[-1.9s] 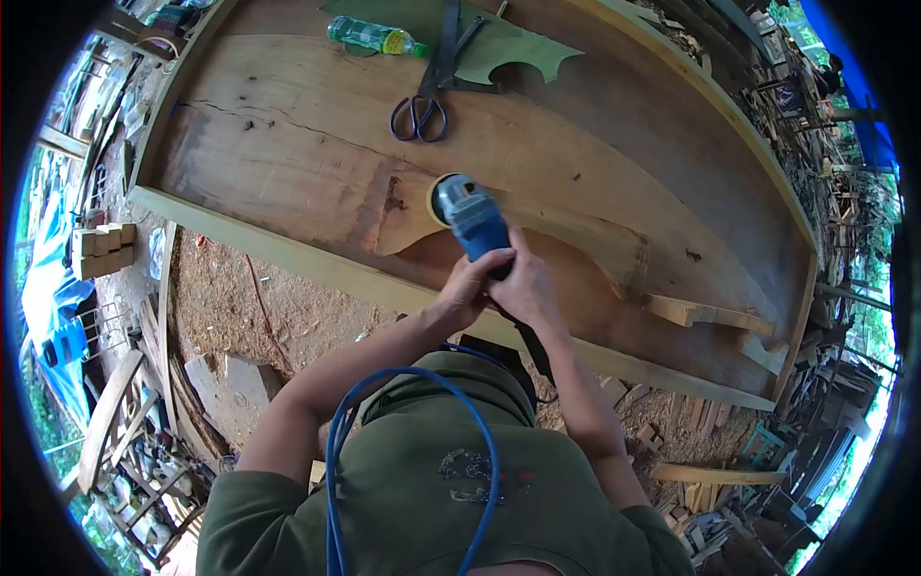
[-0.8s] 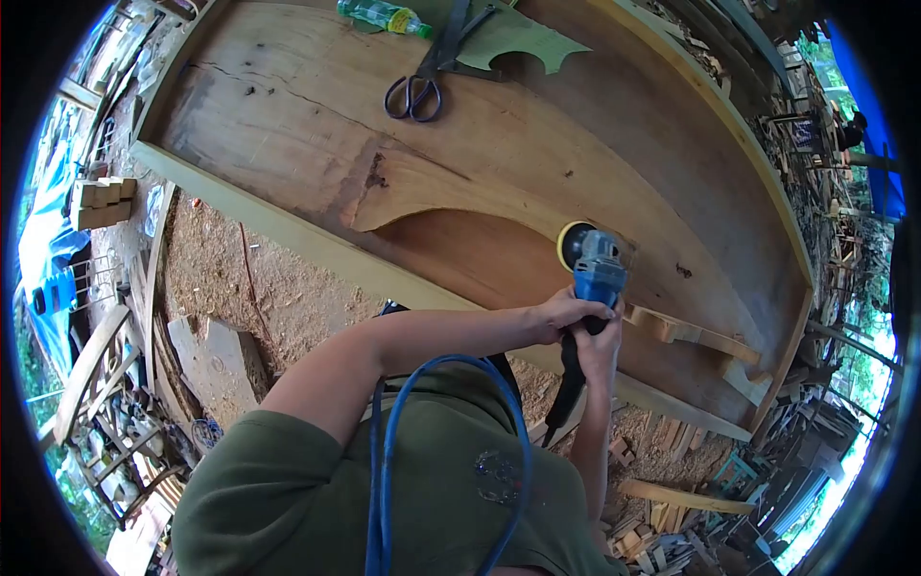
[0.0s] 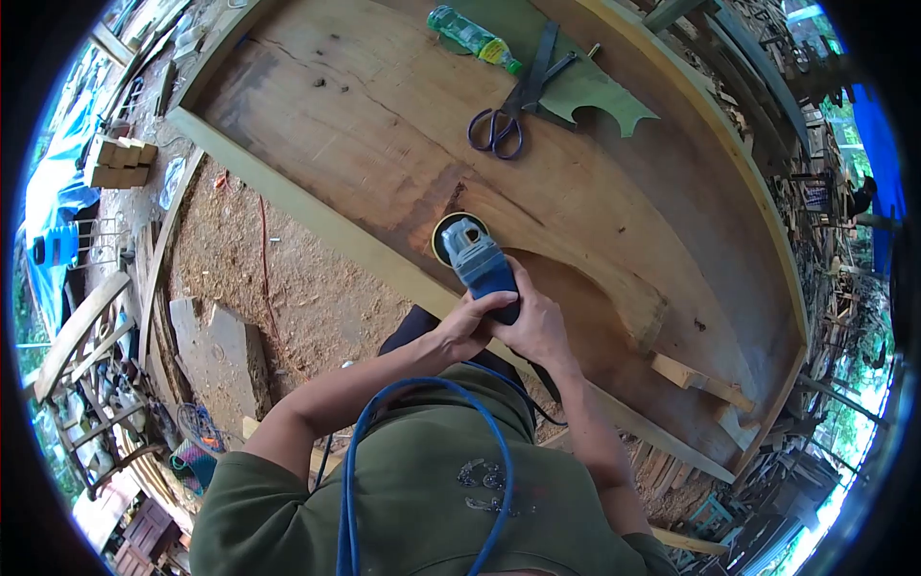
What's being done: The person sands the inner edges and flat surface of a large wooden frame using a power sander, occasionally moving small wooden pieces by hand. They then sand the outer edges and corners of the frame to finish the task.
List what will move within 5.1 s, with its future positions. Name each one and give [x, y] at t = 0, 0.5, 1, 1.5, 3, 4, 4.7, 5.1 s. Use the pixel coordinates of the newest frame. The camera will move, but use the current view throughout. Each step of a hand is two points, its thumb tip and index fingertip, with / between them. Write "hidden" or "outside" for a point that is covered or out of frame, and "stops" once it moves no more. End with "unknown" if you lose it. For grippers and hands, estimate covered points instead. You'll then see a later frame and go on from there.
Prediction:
blue power sander: [478, 262] [508, 227] [638, 300] [657, 362] [567, 300] [676, 384] [608, 355] [448, 342]
large arched wooden piece: [561, 248] [561, 248] [561, 248] [561, 248] [561, 248] [573, 233] [584, 241] [584, 241]
left hand: [512, 295]/[510, 277] [534, 258]/[529, 250] [648, 337]/[645, 323] [659, 397]/[657, 380] [451, 268]/[438, 215] [482, 152]/[460, 161] [465, 305]/[456, 280] [340, 355]/[335, 356]
right hand: [487, 317]/[511, 253] [509, 283]/[537, 232] [613, 339]/[648, 315] [632, 393]/[661, 378] [559, 350]/[588, 302] [649, 427]/[681, 398] [602, 406]/[621, 362] [452, 395]/[471, 340]

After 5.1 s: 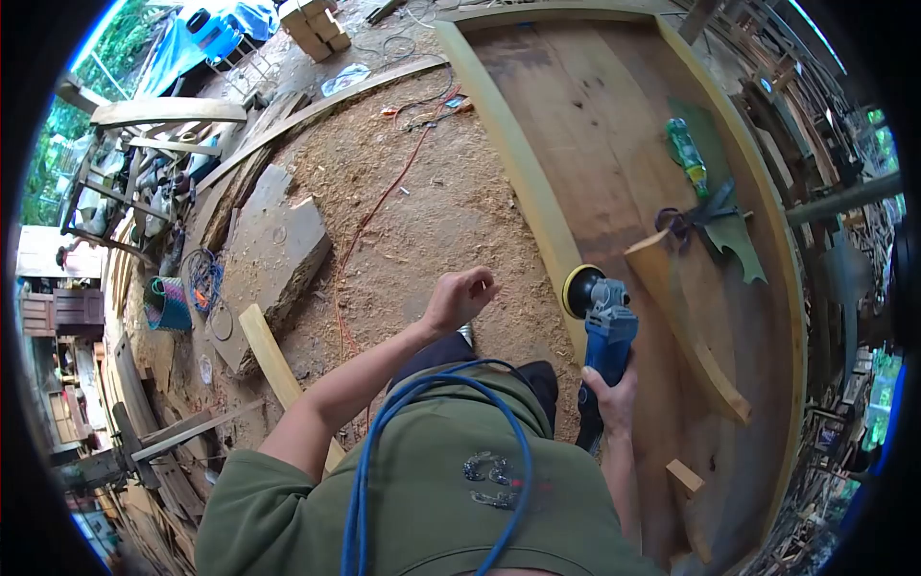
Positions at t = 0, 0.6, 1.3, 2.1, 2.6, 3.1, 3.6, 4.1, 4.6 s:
blue power sander: [607, 327] [534, 186] [483, 68] [462, 12] [495, 4] [452, 14] [469, 54] [489, 92] [488, 91]
left hand: [498, 289]/[491, 288] [533, 225]/[541, 238] [498, 70]/[503, 80] [471, 12]/[475, 24] [500, 7]/[505, 19] [457, 19]/[465, 35] [466, 63]/[472, 80] [481, 109]/[485, 129] [489, 97]/[495, 119]
right hand: [587, 369]/[618, 338] [516, 217]/[550, 199] [474, 93]/[502, 67] [453, 23]/[479, 10] [477, 9]/[507, 7] [437, 25]/[468, 16] [439, 68]/[482, 64] [450, 108]/[497, 110] [458, 108]/[503, 112]

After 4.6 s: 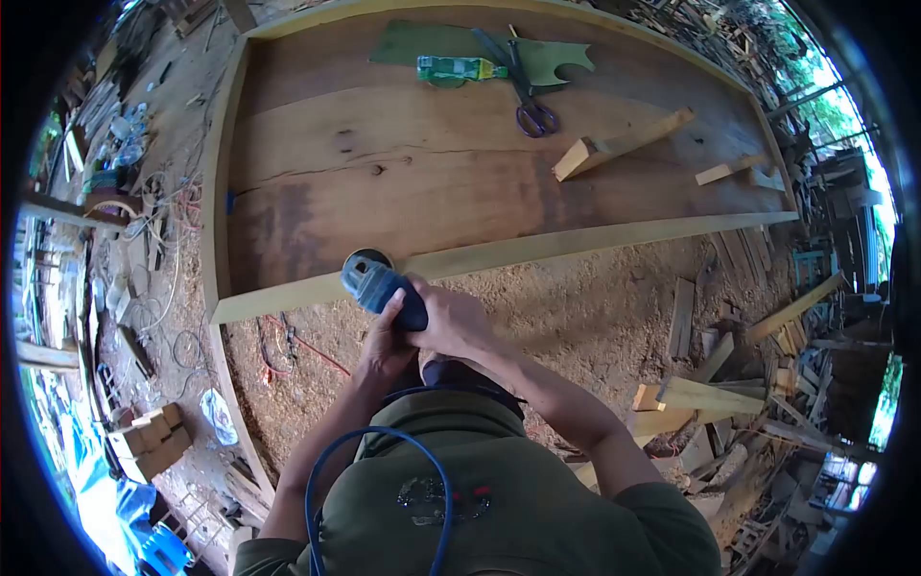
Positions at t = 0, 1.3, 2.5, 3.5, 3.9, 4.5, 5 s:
blue power sander: [380, 289] [485, 207] [292, 250] [438, 220] [554, 205] [513, 194] [591, 200]
left hand: [401, 293]/[415, 288] [489, 188]/[488, 190] [314, 268]/[320, 262] [461, 202]/[467, 211] [578, 200]/[575, 209] [539, 186]/[542, 186] [614, 183]/[609, 198]
right hand: [409, 334]/[416, 278] [590, 142]/[581, 115] [312, 271]/[290, 236] [480, 239]/[450, 192] [580, 231]/[564, 188] [551, 217]/[530, 175] [623, 216]/[599, 176]

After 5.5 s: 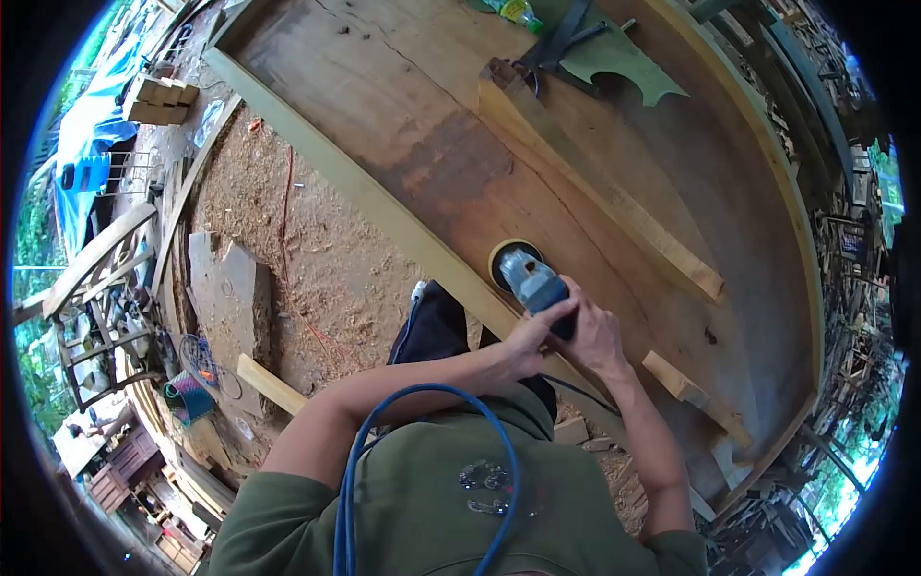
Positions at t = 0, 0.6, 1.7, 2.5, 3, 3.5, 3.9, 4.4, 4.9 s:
blue power sander: [535, 285] [559, 304] [638, 404] [637, 406] [593, 358] [649, 413] [683, 450] [675, 422] [676, 426]
notched curved wooden piece: [696, 397] [696, 397] [696, 397] [708, 365] [705, 349] stops
left hand: [573, 296]/[565, 301] [587, 323]/[584, 321] [657, 437]/[673, 410] [711, 359]/[724, 339] [597, 400]/[608, 403] [669, 429]/[662, 417] [698, 466]/[690, 452] [692, 434]/[685, 423] [691, 436]/[686, 426]
right hand: [546, 334]/[568, 274] [557, 351]/[587, 299] [634, 429]/[659, 396] [637, 433]/[657, 397] [598, 389]/[617, 344] [648, 441]/[670, 408] [677, 475]/[697, 451] [667, 445]/[692, 419] [672, 446]/[690, 423]

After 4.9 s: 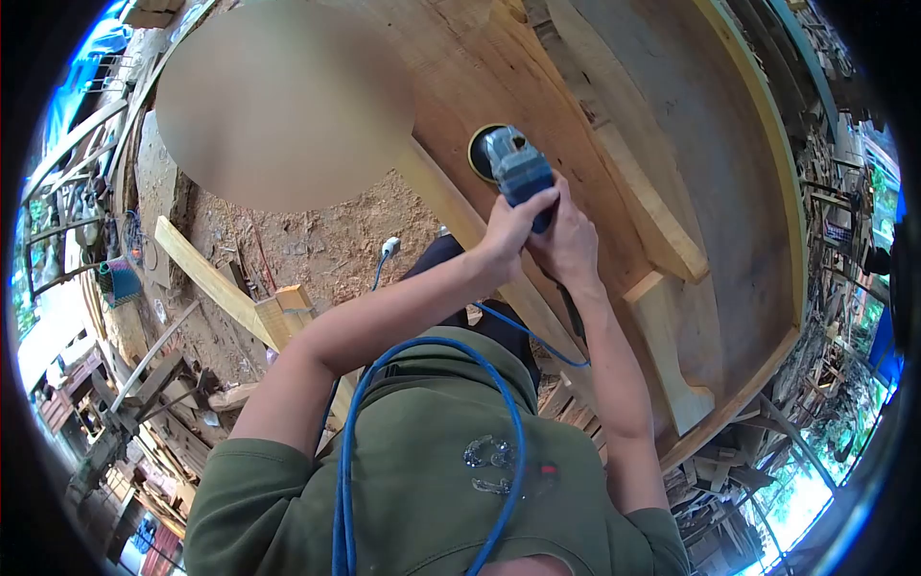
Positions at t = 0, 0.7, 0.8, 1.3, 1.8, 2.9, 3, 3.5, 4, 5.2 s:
blue power sander: [520, 170] [621, 378] [622, 378] [623, 376] [624, 380] [620, 374] [620, 373] [614, 357] [592, 297] [658, 411]
curved wooden piece with bark edge: [668, 353] [668, 353] [668, 353] [667, 370] [667, 378] [674, 350] stops
left hand: [553, 189]/[548, 187] [639, 379]/[647, 365] [654, 366]/[674, 346] [643, 350]/[671, 338] [644, 362]/[675, 352] [676, 336]/[694, 339] [690, 355]/[709, 357] [617, 389]/[614, 394] [604, 347]/[601, 331] [669, 433]/[663, 419]
right hand: [526, 223]/[551, 172] [611, 398]/[640, 365] [615, 402]/[645, 370] [611, 401]/[643, 369] [611, 403]/[640, 372] [608, 400]/[638, 368] [608, 401]/[638, 368] [606, 386]/[636, 346] [589, 333]/[618, 284] [644, 436]/[670, 413]

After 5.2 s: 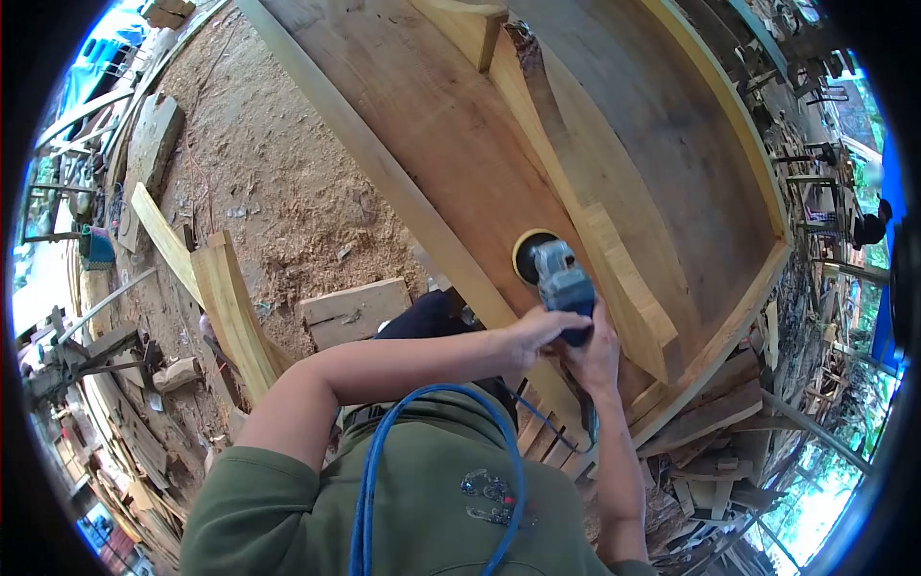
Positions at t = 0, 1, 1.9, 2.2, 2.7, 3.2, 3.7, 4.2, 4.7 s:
blue power sander: [563, 284] [539, 269] [599, 365] [606, 379] [592, 351] [599, 385] [646, 401] [639, 468] [661, 458]
curved wooden piece with bark edge: [583, 209] [583, 209] [565, 204] [564, 191] stops
left hand: [591, 319]/[583, 312] [561, 305]/[566, 311] [618, 303]/[649, 289] [625, 291]/[655, 268] [582, 388]/[578, 386] [597, 421]/[593, 424] [655, 425]/[643, 415] [651, 484]/[648, 469] [678, 473]/[673, 461]
right hand: [550, 335]/[587, 290] [537, 322]/[575, 272] [584, 401]/[623, 371] [593, 414]/[630, 383] [580, 389]/[618, 353] [582, 423]/[620, 390] [628, 431]/[659, 409] [630, 495]/[660, 465] [651, 483]/[675, 452]

